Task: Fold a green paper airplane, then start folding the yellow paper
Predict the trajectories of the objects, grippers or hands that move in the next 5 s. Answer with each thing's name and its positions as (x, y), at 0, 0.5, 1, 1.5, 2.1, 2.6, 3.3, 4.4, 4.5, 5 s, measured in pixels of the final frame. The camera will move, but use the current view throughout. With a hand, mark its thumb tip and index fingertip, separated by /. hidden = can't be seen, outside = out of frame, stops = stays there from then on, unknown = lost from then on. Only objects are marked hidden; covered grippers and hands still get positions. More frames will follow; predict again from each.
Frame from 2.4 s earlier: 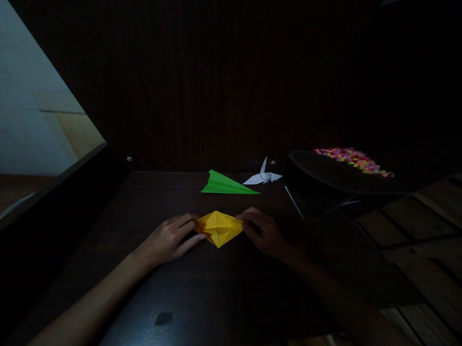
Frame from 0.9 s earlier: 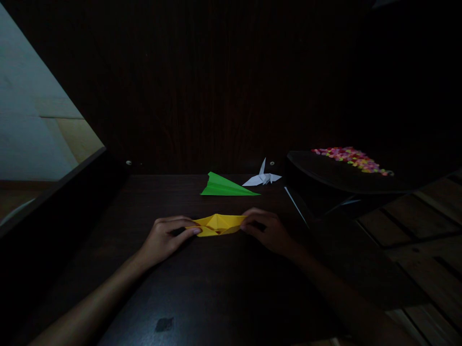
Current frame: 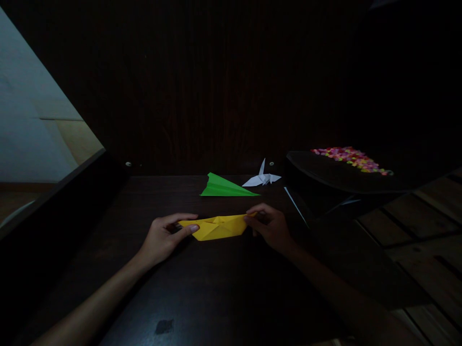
yellow origami boat: (218, 228) (220, 227) (220, 226) (220, 227) (218, 218) (216, 216) (224, 227) (235, 240) (236, 240) (227, 263)
left hand: (198, 226)/(197, 218) (198, 225)/(197, 217) (199, 225)/(197, 218) (199, 225)/(196, 216) (199, 221)/(200, 216) (200, 222)/(200, 213) (211, 242)/(212, 222) (222, 265)/(224, 231) (224, 266)/(226, 238) (235, 278)/(237, 276)
right hand: (244, 218)/(246, 216) (246, 215)/(249, 214) (248, 214)/(253, 214) (249, 213)/(256, 213) (250, 207)/(248, 204) (240, 222)/(243, 202) (230, 229)/(230, 230) (231, 230)/(227, 227) (230, 231)/(227, 228) (221, 249)/(228, 251)

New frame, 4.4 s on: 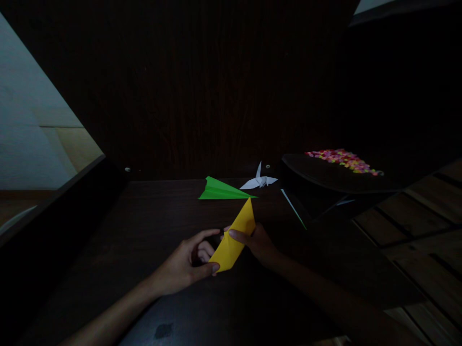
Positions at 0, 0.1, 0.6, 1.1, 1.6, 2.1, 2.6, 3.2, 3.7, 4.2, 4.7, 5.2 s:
yellow origami boat: (233, 241) (233, 241) (225, 264) (219, 267) (215, 276) (214, 273) (217, 261) (217, 258) (221, 257) (224, 253) (229, 243) (220, 221)
left hand: (220, 267)/(222, 233) (222, 267)/(225, 240) (233, 278)/(235, 277) (229, 277)/(228, 277) (232, 286)/(230, 280) (230, 288)/(232, 276) (228, 289)/(233, 264) (224, 270)/(224, 271) (225, 273)/(231, 268) (222, 291)/(224, 273) (220, 274)/(219, 259) (200, 225)/(192, 230)
right hand: (229, 232)/(226, 229) (228, 233)/(225, 230) (219, 251)/(226, 253) (225, 237)/(232, 257) (218, 243)/(230, 266) (219, 246)/(230, 267) (221, 239)/(232, 266) (216, 254)/(224, 259) (226, 236)/(231, 258) (237, 223)/(241, 244) (251, 208)/(252, 222) (253, 207)/(253, 221)

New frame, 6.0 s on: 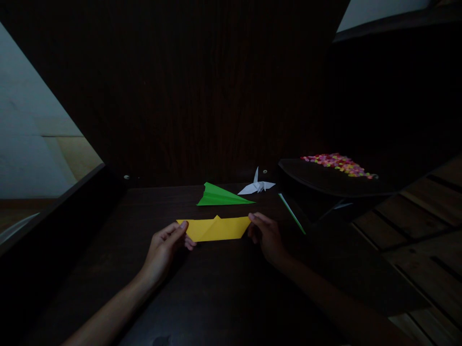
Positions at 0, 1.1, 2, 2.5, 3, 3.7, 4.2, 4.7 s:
yellow origami boat: (217, 229) (219, 233) (218, 229) (219, 230) (220, 230) (217, 228) (210, 236) (215, 244)
left hand: (191, 224)/(191, 237) (186, 230)/(188, 246) (188, 224)/(184, 222) (186, 225)/(184, 220) (185, 226)/(184, 216) (197, 235)/(197, 232) (205, 244)/(205, 236) (208, 247)/(203, 255)
right hand: (249, 214)/(250, 229) (246, 215)/(250, 225) (250, 212)/(251, 227) (252, 211)/(253, 228) (252, 210)/(253, 226) (253, 213)/(250, 225) (246, 221)/(241, 226) (230, 256)/(232, 247)

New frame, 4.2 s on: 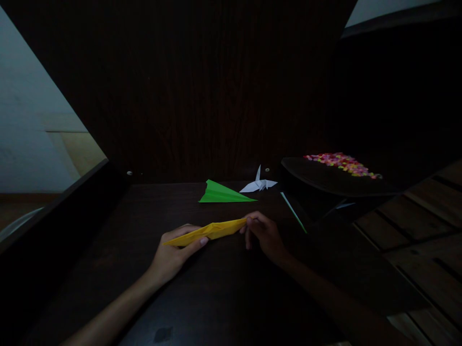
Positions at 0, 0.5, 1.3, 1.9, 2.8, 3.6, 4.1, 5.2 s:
yellow origami boat: (212, 232) (217, 239) (222, 252) (222, 256) (227, 242) (222, 261) (221, 263) (224, 261)
left hand: (207, 239)/(207, 232) (210, 242)/(204, 250) (217, 256)/(218, 255) (209, 265)/(211, 257) (215, 273)/(223, 237) (224, 273)/(220, 269) (226, 277)/(224, 275) (227, 274)/(223, 284)
right hand: (247, 218)/(243, 223) (232, 252)/(234, 243) (235, 261)/(224, 255) (237, 272)/(232, 262) (234, 234)/(232, 220) (228, 244)/(232, 250) (228, 245)/(229, 251) (234, 237)/(235, 242)

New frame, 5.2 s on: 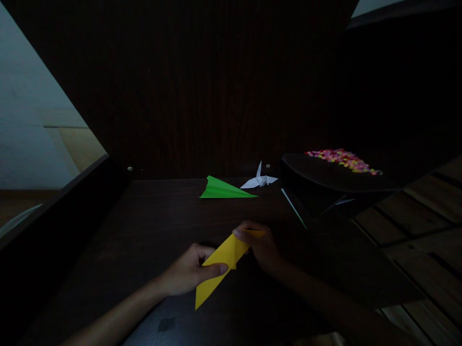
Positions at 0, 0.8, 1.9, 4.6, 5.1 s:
left hand: (229, 267)/(225, 277) (222, 246)/(224, 234) (220, 242)/(222, 236) (221, 248)/(221, 250) (222, 243)/(223, 243)
right hand: (235, 232)/(237, 236) (246, 216)/(233, 236) (230, 249)/(220, 231) (229, 248)/(231, 254) (228, 251)/(225, 249)

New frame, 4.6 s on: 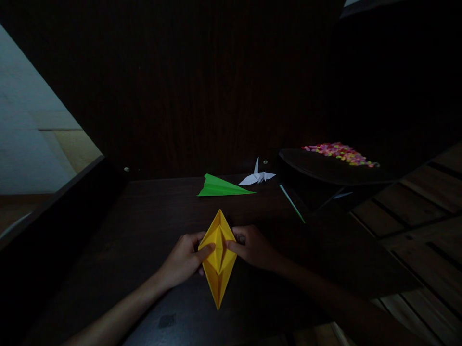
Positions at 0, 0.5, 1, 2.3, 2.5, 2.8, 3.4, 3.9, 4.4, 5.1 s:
yellow origami boat: (219, 252) (221, 250) (220, 249) (221, 245) (219, 241) (217, 240) (220, 233) (248, 194) (271, 192) (271, 192)
left hand: (218, 244)/(220, 247) (219, 240)/(221, 240) (220, 248)/(220, 239) (219, 245)/(221, 238) (218, 240)/(219, 234) (216, 236)/(217, 236) (211, 227)/(213, 228) (206, 225)/(208, 222) (209, 229)/(209, 225) (209, 230)/(210, 226)
right hand: (226, 244)/(229, 250) (226, 247)/(223, 245) (226, 244)/(224, 240) (226, 243)/(224, 233) (227, 241)/(225, 227) (228, 233)/(228, 221) (232, 229)/(232, 217) (258, 198)/(264, 189) (280, 197)/(286, 191) (282, 193)/(287, 191)

